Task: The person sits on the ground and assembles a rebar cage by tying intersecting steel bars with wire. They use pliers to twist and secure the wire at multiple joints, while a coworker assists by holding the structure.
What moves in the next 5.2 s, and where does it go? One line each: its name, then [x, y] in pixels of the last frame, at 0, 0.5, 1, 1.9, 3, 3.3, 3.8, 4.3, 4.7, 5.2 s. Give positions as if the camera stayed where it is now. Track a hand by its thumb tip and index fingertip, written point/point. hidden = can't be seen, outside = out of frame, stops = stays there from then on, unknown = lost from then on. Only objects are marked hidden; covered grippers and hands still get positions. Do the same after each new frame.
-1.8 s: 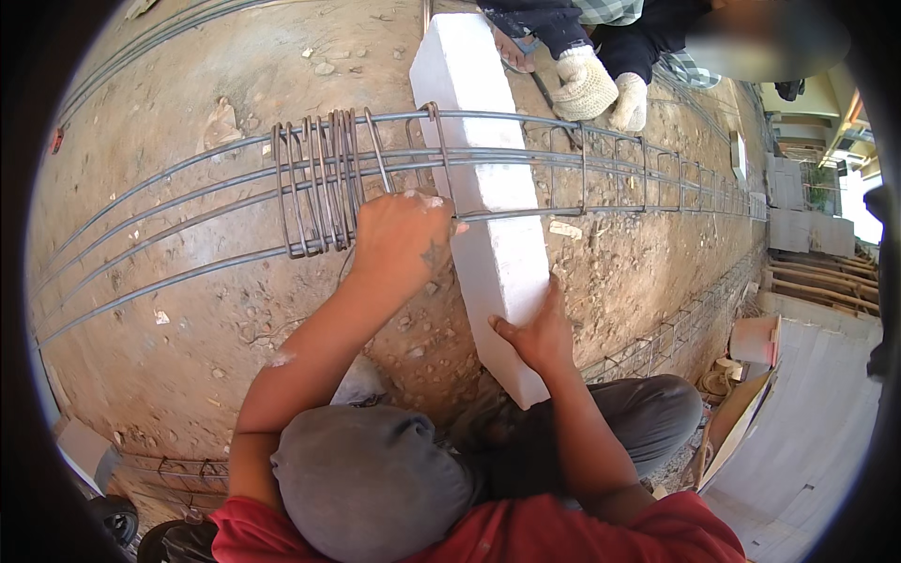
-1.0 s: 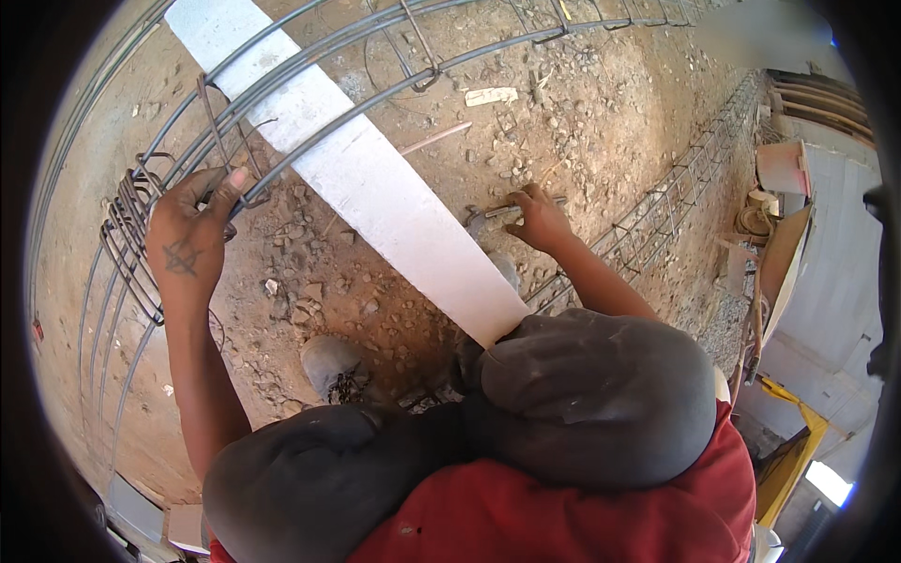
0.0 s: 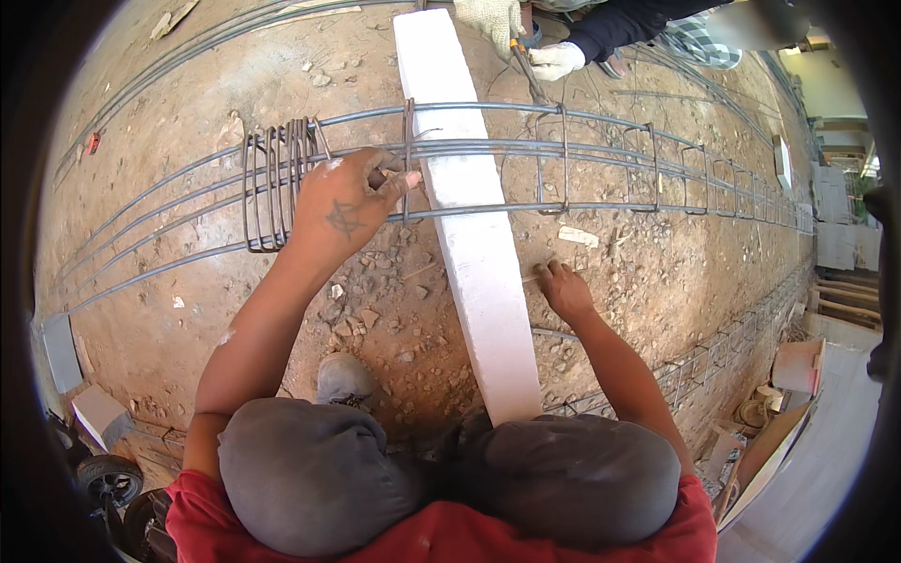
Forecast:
thin wooden measuring stick: [532, 279] [567, 254] [449, 208] [420, 222] [414, 225] [417, 221] hidden hidden hidden hidden
thin tie wire: [401, 152] [419, 165] [351, 146] [392, 178] [388, 182] [392, 190] [409, 176] [444, 133] [507, 140] [503, 124]
left hand: [418, 180]/[384, 169] [423, 175]/[399, 176] [385, 147]/[372, 167] [419, 193]/[396, 190] [414, 210]/[389, 197] [415, 222]/[392, 206] [416, 223]/[396, 206] [417, 223]/[395, 208] [422, 218]/[397, 203] [421, 217]/[418, 177]
right hand: [544, 283]/[544, 276] [576, 270]/[580, 266] [538, 206]/[522, 188] [514, 205]/[503, 195] [512, 206]/[500, 197] [521, 206]/[512, 196] [432, 163]/[443, 191] [555, 50]/[539, 73] unknown

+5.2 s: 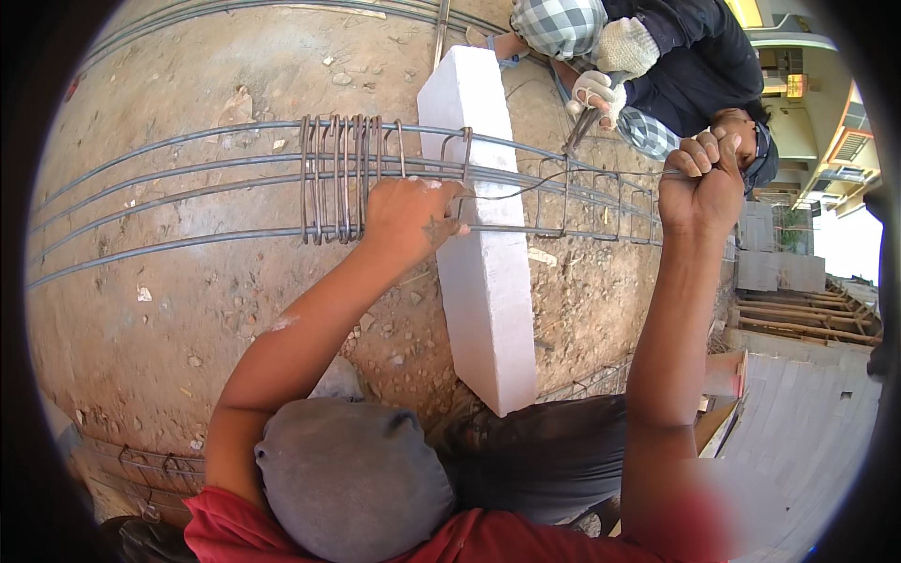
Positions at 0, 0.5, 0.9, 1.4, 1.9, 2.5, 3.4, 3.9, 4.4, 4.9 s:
thin tie wire: [563, 173] [643, 169] [501, 291] [435, 274] [432, 254] [441, 242] [443, 238] [450, 224] [443, 226] [445, 233]
rectangular steel stirrup: [463, 172] [460, 173] [450, 171] [448, 169] [449, 169] [449, 168] [456, 170] [458, 169] [440, 163] [442, 168]
left hand: [462, 230]/[459, 194] [460, 232]/[456, 201] [455, 236]/[449, 203] [456, 226]/[451, 199] [458, 229]/[449, 208] [459, 228]/[445, 209] [453, 231]/[452, 208] [451, 222]/[450, 201] [455, 191]/[428, 202] [440, 237]/[423, 201]
right hand: [731, 133]/[722, 134] [795, 198]/[791, 212] [506, 267]/[486, 251] [452, 246]/[449, 235] [445, 226]/[442, 213] [447, 233]/[449, 222] [441, 233]/[439, 232] [444, 229]/[442, 225] stops

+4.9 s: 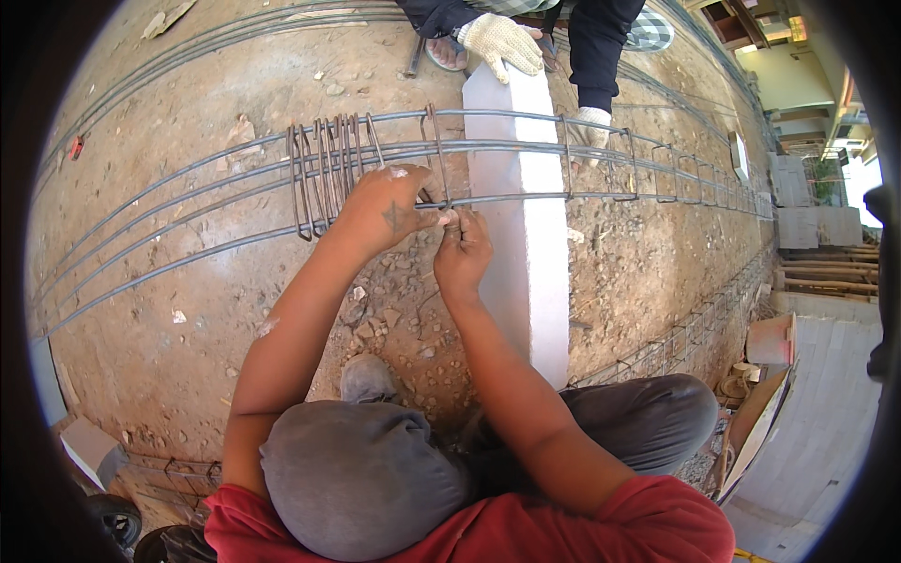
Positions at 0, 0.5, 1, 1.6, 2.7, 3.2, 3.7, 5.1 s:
thin tie wire: [450, 218] [440, 210] [439, 204] [436, 229] [453, 228] [462, 209] [452, 205] [521, 197]
left hand: [443, 222]/[423, 190] [428, 214]/[408, 188] [442, 186]/[430, 200] [432, 188]/[424, 181] [434, 223]/[452, 195] [455, 222]/[448, 195] [445, 204]/[435, 202] [465, 187]/[476, 163]
right hand: [450, 216]/[451, 208] [443, 198]/[447, 224] [444, 199]/[439, 217] [447, 203]/[428, 219] [455, 224]/[454, 225] [464, 197]/[473, 201] [463, 212]/[463, 205] [593, 349]/[595, 344]

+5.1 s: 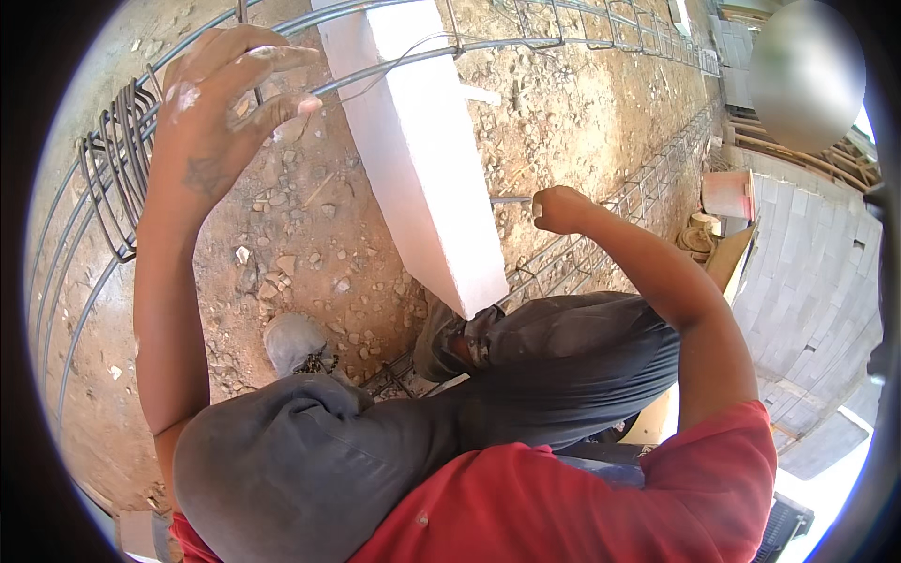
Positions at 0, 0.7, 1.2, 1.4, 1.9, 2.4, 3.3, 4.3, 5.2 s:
steel pincer pliers: [518, 200] [522, 217] [574, 154] [567, 156] [519, 170] [448, 198] [471, 148] [445, 172] [443, 178]
thin tie wire: [387, 70] [331, 100] [349, 96] [347, 95] [343, 92] [343, 92] [343, 92] [364, 119] [376, 120]
left hand: [286, 91]/[291, 52] [236, 140]/[223, 126] [273, 190]/[270, 178] [386, 222]/[375, 197] [468, 339]/[461, 189] [415, 182]/[412, 149] [340, 86]/[397, 110] [273, 11]/[299, 58] [275, 16]/[305, 50]
right hand: [536, 232]/[537, 223] [520, 219]/[514, 212] [596, 173]/[595, 171] unknown

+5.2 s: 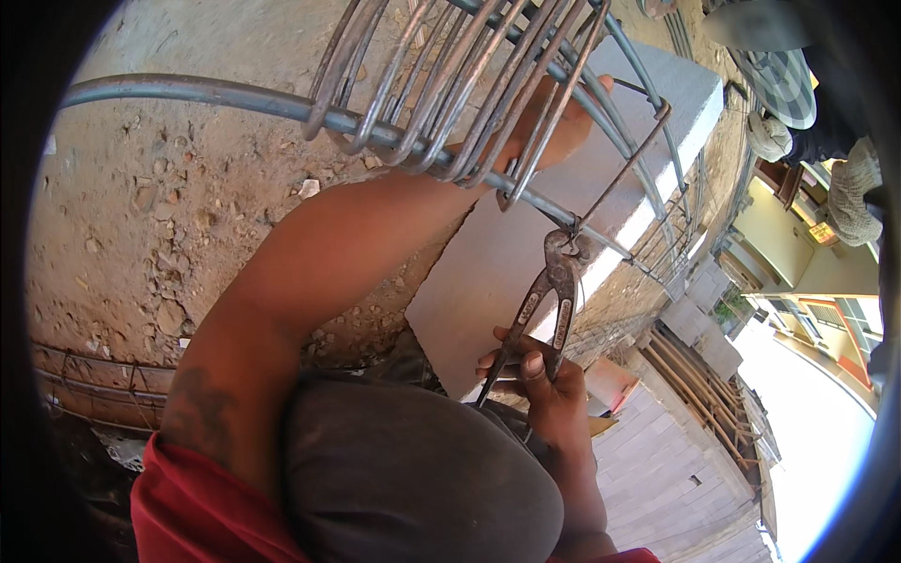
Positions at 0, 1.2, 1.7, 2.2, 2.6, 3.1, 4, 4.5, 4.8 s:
steel pincer pliers: [542, 317] [605, 310] [605, 308] [583, 335] [588, 321] [596, 338] [589, 340] [581, 339] [589, 351]
thin tie wire: [581, 274] [561, 265] [557, 269] [621, 328] [628, 329] [611, 277] [595, 276] [587, 262] [604, 288]
left hand: [607, 86]/[568, 119] [598, 99]/[565, 128] [590, 108]/[564, 130] [571, 110]/[552, 124] [524, 373]/[553, 358] [595, 350]/[589, 340] [584, 367]/[580, 359] [583, 377]/[572, 374] [586, 385]/[575, 383]
right hand: [535, 347]/[500, 343] [614, 384]/[628, 338] [620, 370]/[619, 348] [573, 437]/[558, 434] [579, 418]/[569, 414] [600, 424]/[585, 384] [565, 466]/[570, 469] [544, 448]/[554, 461] [596, 460]/[567, 457]

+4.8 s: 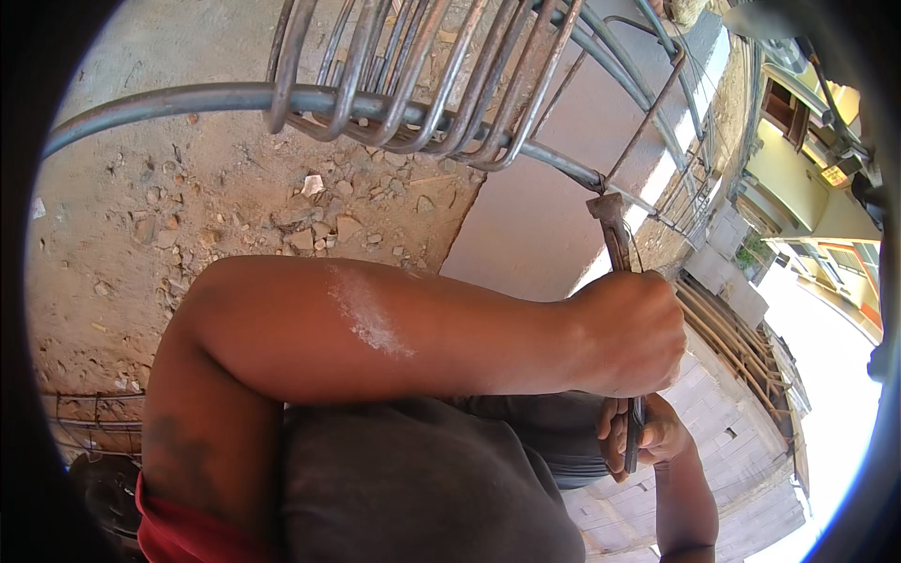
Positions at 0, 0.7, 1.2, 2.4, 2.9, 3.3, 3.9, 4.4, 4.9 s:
white concrete block: [570, 211] [570, 211] [570, 211] [570, 211] [570, 211] [600, 214] [558, 198] [639, 132] [512, 262]
steel pincer pliers: [624, 317] [617, 320] [606, 302] [528, 396] [345, 262] [219, 425] [756, 443] [593, 391] [402, 111]
thin tie wire: [633, 251] [584, 254] [632, 257] hidden hidden [216, 293] hidden hidden hidden
left hand: [623, 353]/[612, 352] [606, 356]/[600, 356] [603, 382]/[590, 378] [508, 360]/[493, 345] [360, 229]/[346, 212] [142, 401]/[156, 372] [794, 429]/[793, 431] [680, 387]/[678, 348] [756, 254]/[709, 193]
right hand: [638, 430]/[610, 428] [627, 425]/[592, 418] [606, 428]/[573, 439] [545, 450]/[545, 419] [607, 332]/[606, 312] [564, 294]/[572, 276] [489, 266]/[500, 254] [510, 249]/[526, 255] [534, 255]/[553, 249]

